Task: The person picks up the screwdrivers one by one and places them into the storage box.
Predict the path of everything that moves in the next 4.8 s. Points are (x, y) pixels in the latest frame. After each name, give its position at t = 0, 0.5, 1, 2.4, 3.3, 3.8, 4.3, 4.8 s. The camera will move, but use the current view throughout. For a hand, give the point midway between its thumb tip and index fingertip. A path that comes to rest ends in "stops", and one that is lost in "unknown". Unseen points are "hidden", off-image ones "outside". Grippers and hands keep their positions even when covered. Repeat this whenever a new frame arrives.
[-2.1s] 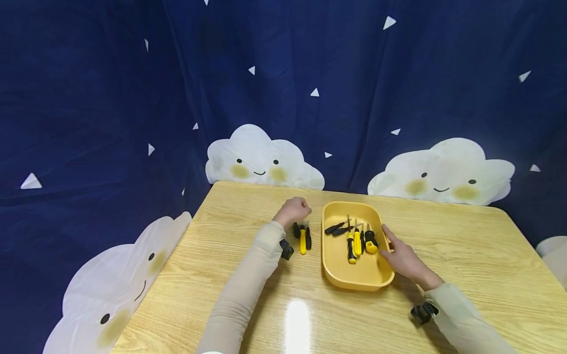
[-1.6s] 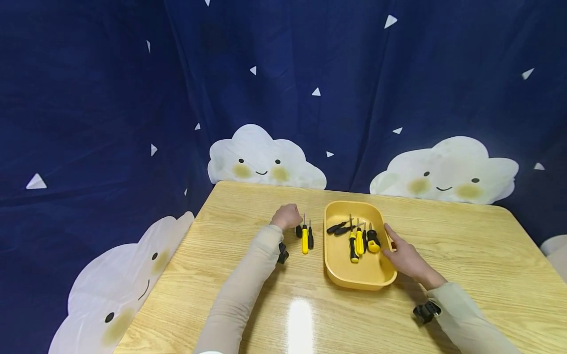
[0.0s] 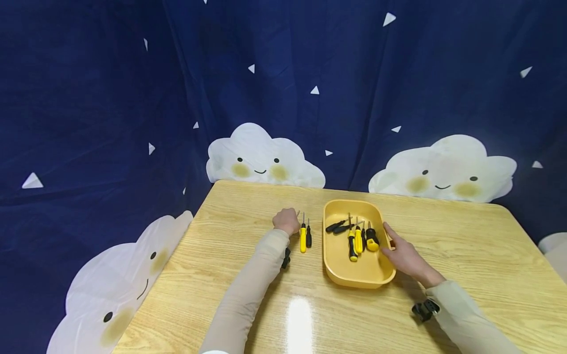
black-handled screwdriver: (296, 216) (295, 216) (297, 210) (321, 215) (347, 221) (353, 223) (357, 229) (358, 234)
left hand: (299, 224) (297, 225) (302, 214) (331, 204) (353, 210) (359, 214) (363, 225) (363, 227)

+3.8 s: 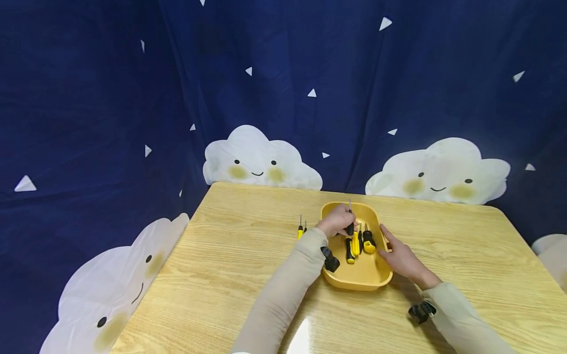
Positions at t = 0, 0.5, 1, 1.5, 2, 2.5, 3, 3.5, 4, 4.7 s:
black-handled screwdriver: (350, 225) (354, 231) (355, 236) (359, 243) stops
yellow-handled screwdriver: (300, 233) (300, 233) (300, 233) (300, 233) (300, 233) (300, 233) (300, 233) (300, 233) (300, 233) (300, 247)
left hand: (356, 216) (360, 227) (360, 229) (357, 231) (356, 223) (348, 213) (331, 208) (308, 214) (303, 227) (304, 232)

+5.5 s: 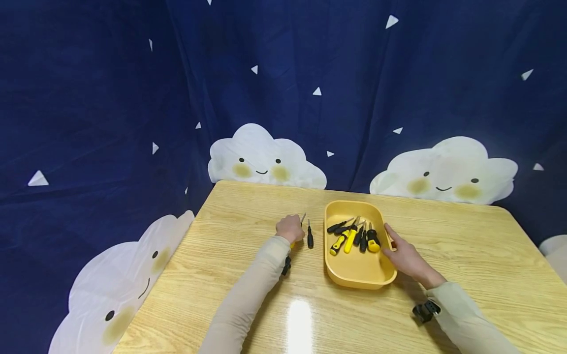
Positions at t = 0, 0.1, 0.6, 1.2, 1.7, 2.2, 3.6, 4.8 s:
yellow-handled screwdriver: (297, 230) (296, 229) (290, 235) (298, 229) (308, 223) (319, 219) (349, 224) (358, 231)
left hand: (302, 231) (301, 230) (299, 227) (306, 220) (316, 213) (327, 208) (355, 212) (366, 225)

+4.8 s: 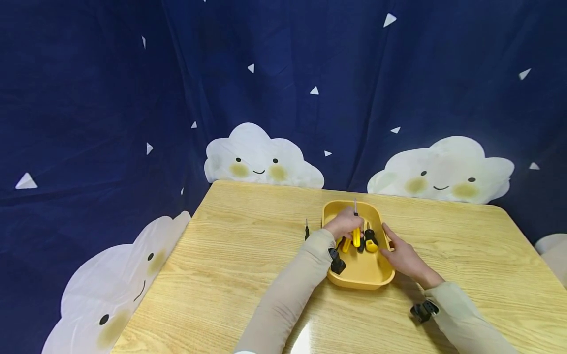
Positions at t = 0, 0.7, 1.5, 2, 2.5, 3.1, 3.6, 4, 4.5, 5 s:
left hand: (363, 225) (361, 225) (361, 228) (361, 226) (360, 221) (346, 215) (336, 211) (324, 211) (310, 218) (309, 227)

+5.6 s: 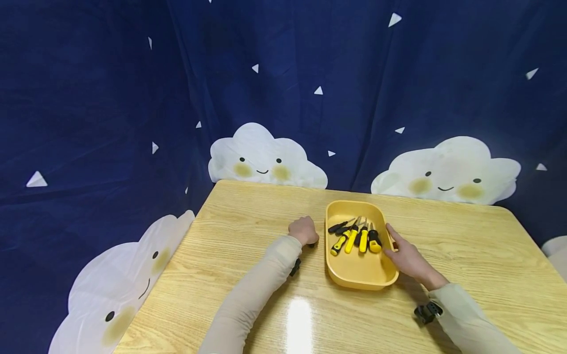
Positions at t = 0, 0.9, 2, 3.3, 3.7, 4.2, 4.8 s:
small black-handled screwdriver: (311, 243) hidden hidden (323, 204) (329, 201) (343, 203) (354, 220)
left hand: (315, 234) (318, 229) (320, 222) (326, 207) (333, 203) (348, 205) (361, 214)

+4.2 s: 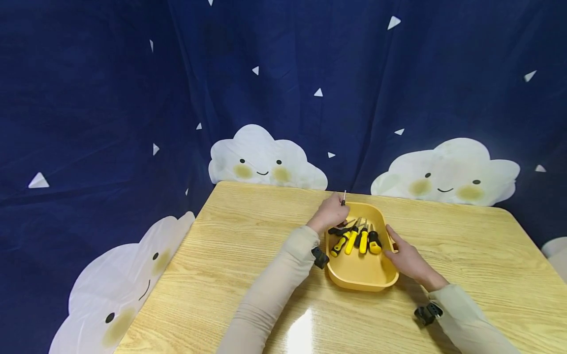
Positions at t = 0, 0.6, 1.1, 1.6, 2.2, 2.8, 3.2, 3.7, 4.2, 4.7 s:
small black-handled screwdriver: (343, 204) (354, 220) (358, 229) (359, 235) (361, 238) (359, 240) stops
left hand: (348, 206) (361, 215) (365, 224) (365, 223) (369, 226) (365, 224) stops

